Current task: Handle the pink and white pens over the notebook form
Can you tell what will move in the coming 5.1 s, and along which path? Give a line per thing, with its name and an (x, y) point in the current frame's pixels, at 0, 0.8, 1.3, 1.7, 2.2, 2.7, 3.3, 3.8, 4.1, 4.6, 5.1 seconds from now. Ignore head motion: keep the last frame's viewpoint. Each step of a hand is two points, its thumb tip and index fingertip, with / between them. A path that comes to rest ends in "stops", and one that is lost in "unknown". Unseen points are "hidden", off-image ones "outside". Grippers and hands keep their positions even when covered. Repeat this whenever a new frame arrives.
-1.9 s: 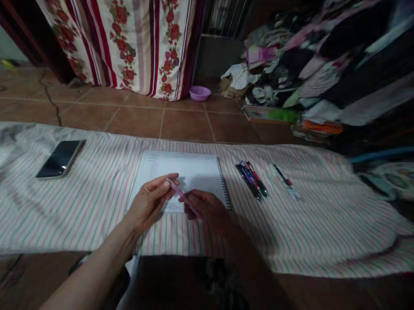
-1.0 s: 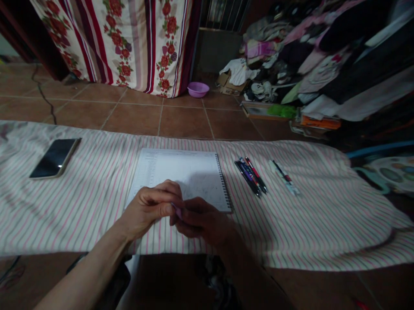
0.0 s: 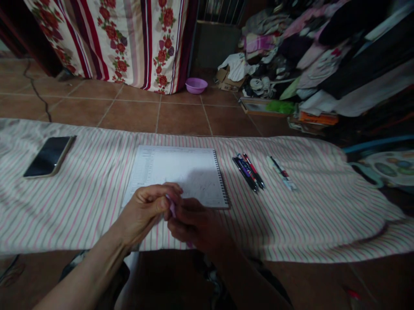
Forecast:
pink pen: (175, 213) (167, 208) (189, 186) (176, 188) (175, 188) (168, 193) (162, 191) (157, 192) (159, 195) (169, 195) (162, 191)
left hand: (173, 201)/(178, 205) (169, 200)/(168, 202) (182, 193)/(182, 179) (176, 195)/(178, 189) (173, 195)/(175, 186) (176, 196)/(178, 186) (175, 194)/(177, 186) (174, 191)/(177, 187) (174, 191)/(176, 191) (173, 194)/(172, 210) (171, 191)/(172, 184)
right hand: (175, 207)/(169, 219) (166, 206)/(156, 208) (190, 177)/(182, 174) (191, 177)/(186, 180) (186, 183)/(185, 186) (181, 183)/(188, 200) (179, 183)/(185, 196) (179, 181)/(186, 196) (181, 182)/(186, 199) (176, 190)/(182, 208) (176, 177)/(181, 195)

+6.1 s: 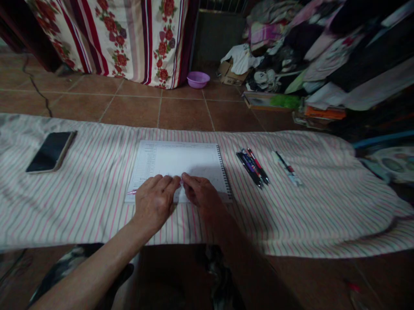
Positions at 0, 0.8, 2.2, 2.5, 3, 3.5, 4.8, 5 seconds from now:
pink pen: (162, 186) (172, 191) (178, 176) (182, 174) (184, 174) (183, 176) (184, 181) (184, 179)
left hand: (176, 186)/(179, 178) (174, 189)/(167, 205) (178, 181)/(179, 173) (182, 179)/(179, 175) (182, 179)/(179, 173) (186, 180)/(185, 175) (185, 185)/(187, 195) (188, 185)/(187, 187)
right hand: (182, 172)/(188, 188) (176, 180)/(180, 200) (185, 169)/(183, 172) (193, 165)/(192, 168) (192, 166)/(193, 169) (194, 163)/(194, 164) (192, 167)/(187, 169) (191, 168)/(185, 170)

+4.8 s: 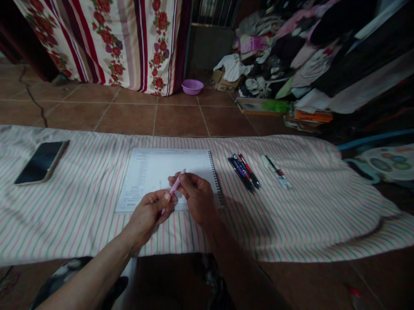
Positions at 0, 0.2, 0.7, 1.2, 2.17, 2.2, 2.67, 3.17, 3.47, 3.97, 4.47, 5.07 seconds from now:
pink pen: (173, 189) (173, 187) (173, 183) (171, 182) (173, 192) (172, 193) (171, 183) (176, 185) (175, 184) (167, 181) (165, 181) (147, 177)
left hand: (174, 193)/(177, 202) (177, 192)/(177, 194) (170, 189)/(175, 176) (169, 187)/(173, 177) (175, 195)/(179, 190) (175, 196)/(180, 193) (165, 191)/(170, 179) (170, 189)/(176, 179) (168, 190)/(175, 180) unknown
right hand: (181, 175)/(177, 177) (180, 176)/(175, 178) (173, 180)/(166, 182) (178, 174)/(182, 188) (178, 182)/(180, 198) (177, 183)/(179, 199) (173, 178)/(176, 186) (180, 175)/(180, 187) (179, 176)/(179, 184) (176, 175)/(171, 181) (173, 177)/(173, 182) (149, 205)/(142, 206)

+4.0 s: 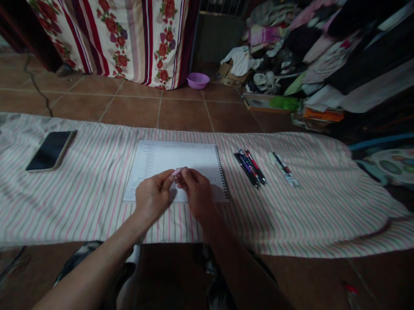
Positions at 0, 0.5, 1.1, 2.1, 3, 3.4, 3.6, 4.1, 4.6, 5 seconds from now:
pink pen: (175, 173) (172, 173) (155, 168) (178, 179) (182, 181) (177, 183) (163, 186) (164, 188) (178, 186) (173, 179)
right hand: (184, 167)/(179, 173) (181, 169)/(180, 174) (158, 195)/(151, 195) (180, 170)/(186, 187) (187, 170)/(193, 190) (181, 174)/(184, 191) (180, 171)/(188, 190) (184, 175)/(192, 190) (183, 176)/(188, 194) (186, 167)/(180, 183)

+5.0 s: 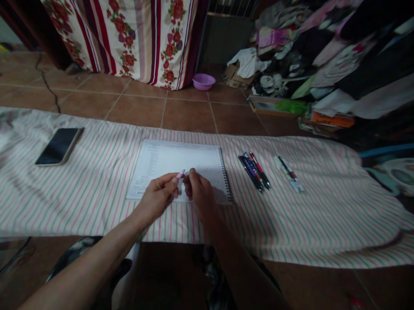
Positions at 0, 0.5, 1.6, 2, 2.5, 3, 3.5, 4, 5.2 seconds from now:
pink pen: (177, 178) (162, 173) (159, 168) (158, 163) (148, 174) (149, 173) stops
left hand: (180, 178)/(185, 175) (158, 165)/(162, 160) (157, 159)/(159, 155) (152, 156)/(154, 152) (150, 164)/(154, 159) (154, 166)/(156, 159) (151, 160)/(156, 156) (153, 162)/(158, 158) (154, 159)/(157, 155)
right hand: (190, 167)/(183, 183) (175, 180)/(171, 183) (166, 191)/(161, 177) (167, 180)/(160, 171) (147, 205)/(141, 187) (149, 202)/(141, 187) (145, 207)/(145, 184) (145, 208)/(142, 182) (144, 205)/(145, 178)

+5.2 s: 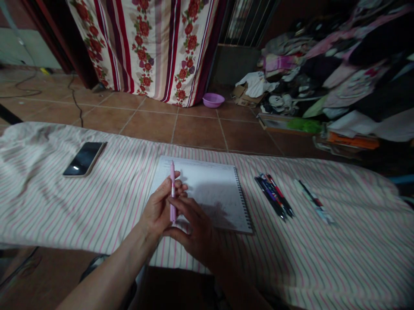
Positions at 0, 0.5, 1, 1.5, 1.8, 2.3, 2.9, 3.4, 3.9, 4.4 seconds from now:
pink pen: (173, 193) (191, 194) (222, 185) (219, 181) (220, 183) (213, 184) (201, 189) (198, 189) (190, 185) (186, 185)
left hand: (174, 179)/(177, 175) (183, 185)/(183, 181) (192, 201)/(197, 195) (188, 207)/(193, 202) (187, 205)/(193, 202) (191, 198)/(198, 200) (193, 199)/(194, 190) (190, 194)/(190, 188) (172, 182)/(175, 181) (169, 182)/(171, 179)
right hand: (165, 229)/(168, 200) (188, 205)/(189, 194) (210, 177)/(208, 179) (207, 179)/(204, 181) (209, 179)/(206, 183) (214, 179)/(212, 184) (203, 183)/(203, 189) (198, 184)/(197, 188) (195, 191)/(187, 176) (205, 188)/(187, 181)

